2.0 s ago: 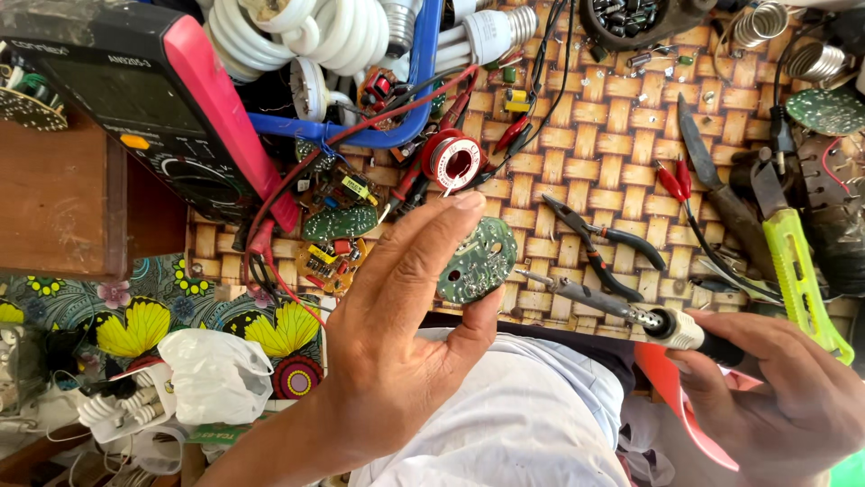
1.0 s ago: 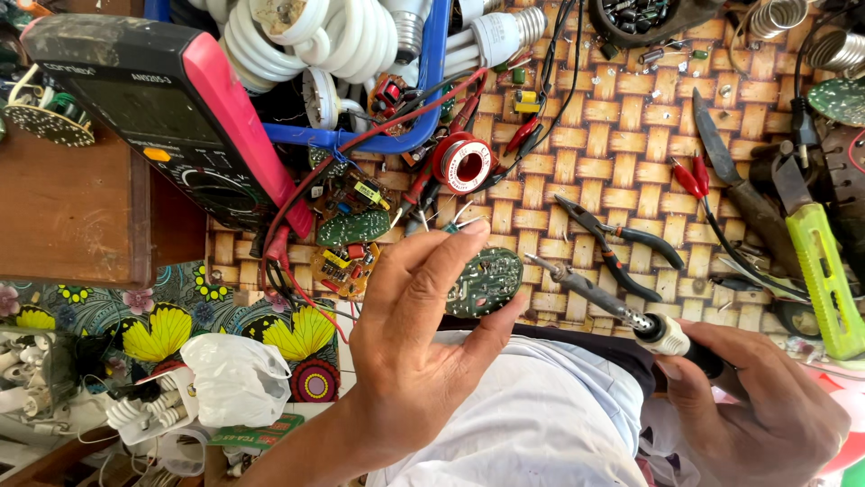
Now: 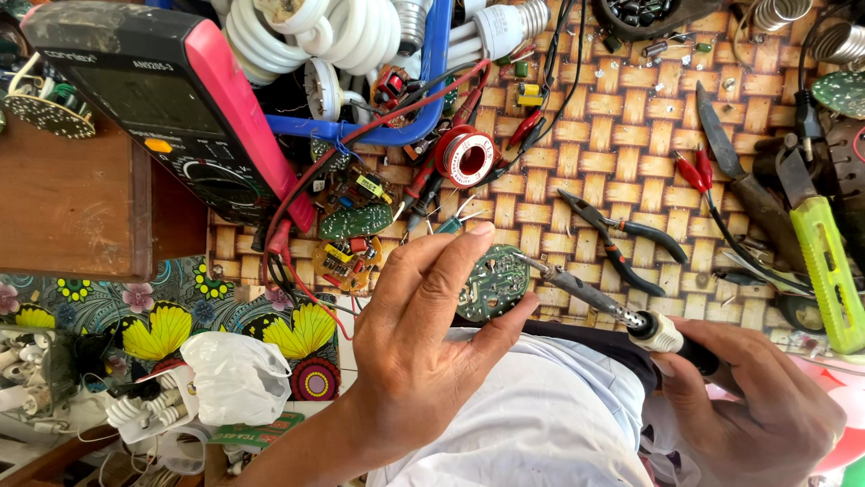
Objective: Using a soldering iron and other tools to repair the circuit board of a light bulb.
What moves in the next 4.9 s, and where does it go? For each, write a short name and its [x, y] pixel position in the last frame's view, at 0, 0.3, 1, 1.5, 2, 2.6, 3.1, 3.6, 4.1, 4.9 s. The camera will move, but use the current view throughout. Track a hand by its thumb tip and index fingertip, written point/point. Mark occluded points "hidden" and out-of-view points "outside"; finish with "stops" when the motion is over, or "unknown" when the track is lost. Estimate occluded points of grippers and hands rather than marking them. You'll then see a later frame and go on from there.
right hand: [657, 347]/[690, 322] [653, 344]/[687, 327] [642, 340]/[679, 331] [636, 343]/[678, 333] [638, 343]/[677, 332] [635, 342]/[676, 335] [634, 344]/[675, 337] [637, 344]/[679, 338] [639, 342]/[682, 339] [642, 348]/[686, 345]

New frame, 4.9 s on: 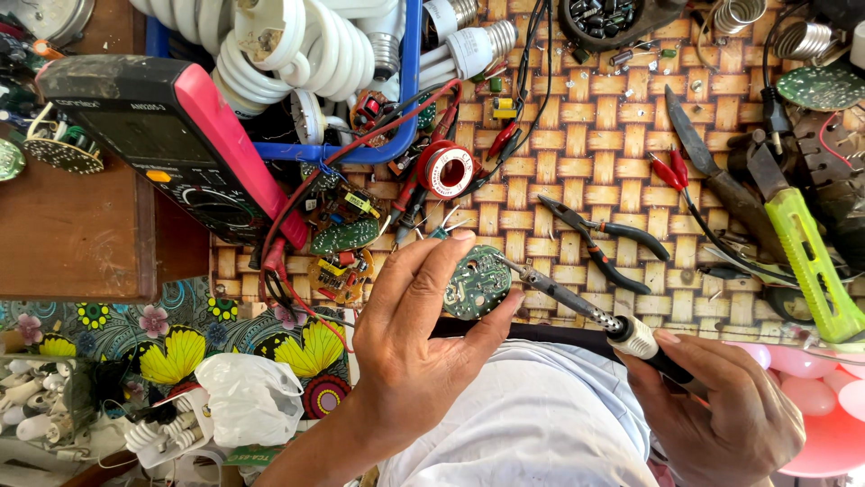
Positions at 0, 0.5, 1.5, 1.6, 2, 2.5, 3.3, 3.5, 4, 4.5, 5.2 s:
round green circuit board: [474, 283] [477, 283] [476, 282] [477, 281] [477, 282] [481, 281] [472, 277] [468, 280] [471, 278] [490, 283] [501, 286]
soldering iron: [632, 337] [635, 338] [638, 337] [639, 337] [641, 337] [641, 337] [650, 334] [670, 330] [685, 312] [636, 284] [646, 281]
left hand: [512, 286]/[464, 239] [512, 288]/[467, 241] [509, 286]/[467, 239] [512, 286]/[467, 239] [511, 284]/[469, 239] [514, 289]/[473, 238] [501, 291]/[455, 240] [491, 297]/[460, 245] [494, 302]/[458, 238] [525, 302]/[480, 250] [545, 314]/[480, 252]
right hand: [629, 345]/[670, 340] [629, 345]/[675, 344] [638, 346]/[675, 350] [638, 345]/[677, 350] [639, 344]/[678, 352] [639, 344]/[678, 352] [648, 340]/[693, 349] [666, 340]/[712, 333] [674, 327]/[717, 305] [646, 315]/[638, 281] [646, 309]/[642, 277]

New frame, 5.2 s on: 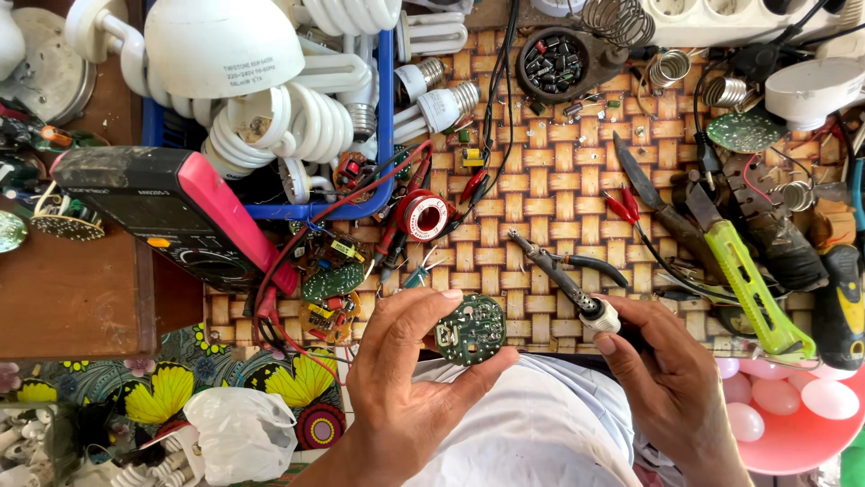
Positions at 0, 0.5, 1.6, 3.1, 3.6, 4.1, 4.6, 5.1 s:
round green circuit board: [470, 330] [477, 328] [539, 327] [526, 351] [524, 377] [522, 390] stops
soldering iron: [599, 315] [623, 285] [599, 222] stops
wooden-handled knife: [661, 208] [661, 208] [648, 199] [761, 444] [731, 455] [726, 386] [718, 387] [712, 377]
left hand: [511, 352]/[449, 303] [512, 354]/[456, 296] [575, 359]/[550, 285] [568, 357]/[534, 304] [578, 374]/[526, 339] [565, 386]/[543, 343] [565, 384]/[552, 356] [564, 383]/[551, 353]
right hand: [604, 337]/[600, 307] [628, 306]/[640, 274] [647, 196]/[666, 193] [645, 392]/[675, 383] [627, 397]/[611, 374] [628, 379]/[597, 366] [621, 383]/[589, 368] [618, 377]/[590, 362]

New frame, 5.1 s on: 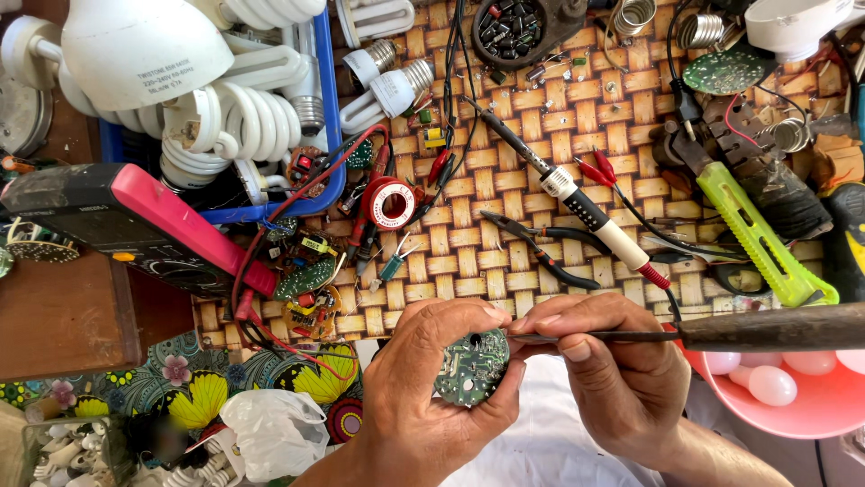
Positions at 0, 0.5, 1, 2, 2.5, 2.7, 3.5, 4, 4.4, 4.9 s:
round green circuit board: [472, 367] [474, 368] [478, 365] [485, 370] [485, 367] [485, 364] [491, 359] [500, 330] [501, 321] [504, 318]
wooden-handled knife: [681, 334] [684, 334] [692, 356] [679, 446] [697, 389] [693, 372] [690, 349] [685, 318] [670, 306] [666, 301]
left hand: [515, 354]/[495, 323] [517, 350]/[500, 324] [523, 345]/[504, 323] [533, 350]/[506, 325] [538, 355]/[500, 321] [539, 352]/[502, 323] [555, 370]/[503, 315] [553, 353]/[508, 290] [540, 331]/[506, 283] [541, 324]/[510, 282]
right hand: [575, 343]/[548, 330] [578, 342]/[551, 333] [579, 350]/[553, 338] [571, 384]/[551, 360] [581, 362]/[556, 348] [579, 355]/[554, 342] [584, 346]/[565, 327] [595, 325]/[578, 304] [590, 319]/[573, 306] [584, 314]/[570, 303]

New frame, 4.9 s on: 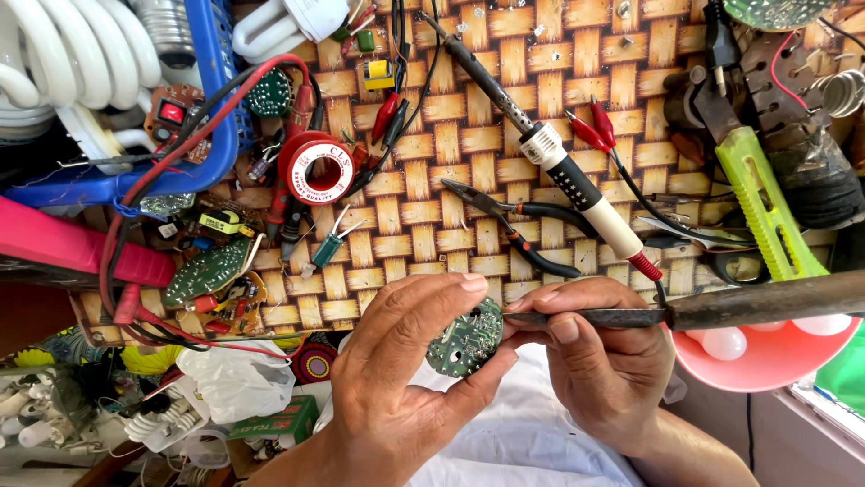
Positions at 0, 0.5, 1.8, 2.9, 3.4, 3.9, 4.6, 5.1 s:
round green circuit board: [465, 337] [469, 335] [449, 385] [444, 383] [447, 394] [450, 414] [449, 418] [416, 368]
wooden-handled knife: [669, 314] [660, 303] [670, 424] [659, 436] [660, 428] [667, 449] [663, 439] [774, 229]
left hand: [512, 340]/[474, 294] [511, 348]/[475, 290] [500, 388]/[481, 340] [491, 387]/[476, 338] [498, 408]/[482, 354] [508, 426]/[489, 382] [510, 428]/[483, 383] [468, 381]/[447, 323]
right hand: [565, 321]/[548, 305] [564, 319]/[543, 308] [548, 392]/[526, 373] [546, 401]/[516, 386] [544, 404]/[517, 391] [548, 417]/[522, 403] [541, 412]/[520, 395] [655, 253]/[696, 204]

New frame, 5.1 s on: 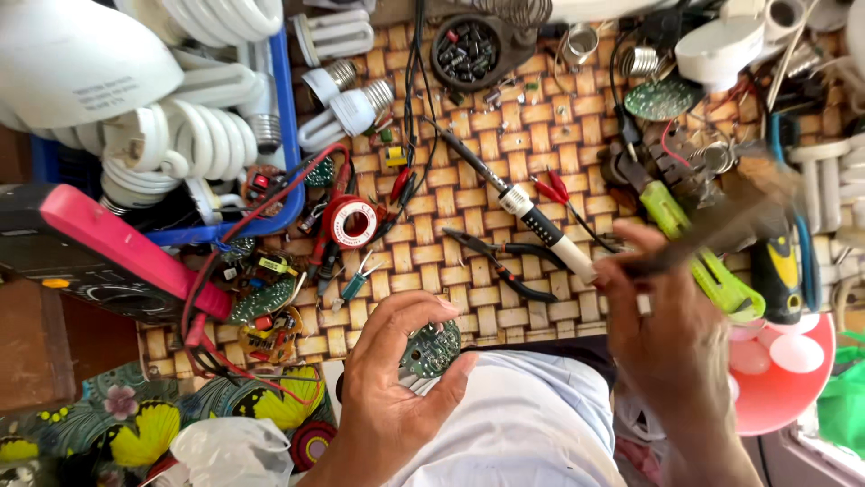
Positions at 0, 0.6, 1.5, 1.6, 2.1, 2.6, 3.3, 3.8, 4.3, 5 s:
round green circuit board: [430, 348] [394, 328] [431, 282] [447, 276] [471, 272] [438, 295] [431, 309] [438, 305] stops
soldering iron: [515, 202] [533, 199] [530, 175] stops
wooden-handled knife: [683, 248] [622, 189] stops
lime green utility knife: [689, 243] [689, 243] [689, 243] [689, 243] [675, 228] [689, 303] [613, 298] [552, 294] [558, 292] [564, 282]
left hand: [468, 355]/[451, 314] [428, 331]/[416, 300] [481, 306]/[436, 238] [500, 302]/[455, 235] [523, 296]/[477, 234] [489, 320]/[439, 253] [470, 329]/[434, 272] [470, 330]/[437, 275] [473, 330]/[440, 276] [475, 329]/[445, 276]
right hand: [603, 270]/[623, 231] [532, 227]/[554, 203] [614, 205]/[660, 173] [601, 201]/[669, 160] [669, 242]/[676, 208] [698, 275]/[720, 209] [555, 311]/[551, 282] [509, 312]/[494, 299] [501, 315]/[493, 300] [495, 317]/[488, 300]

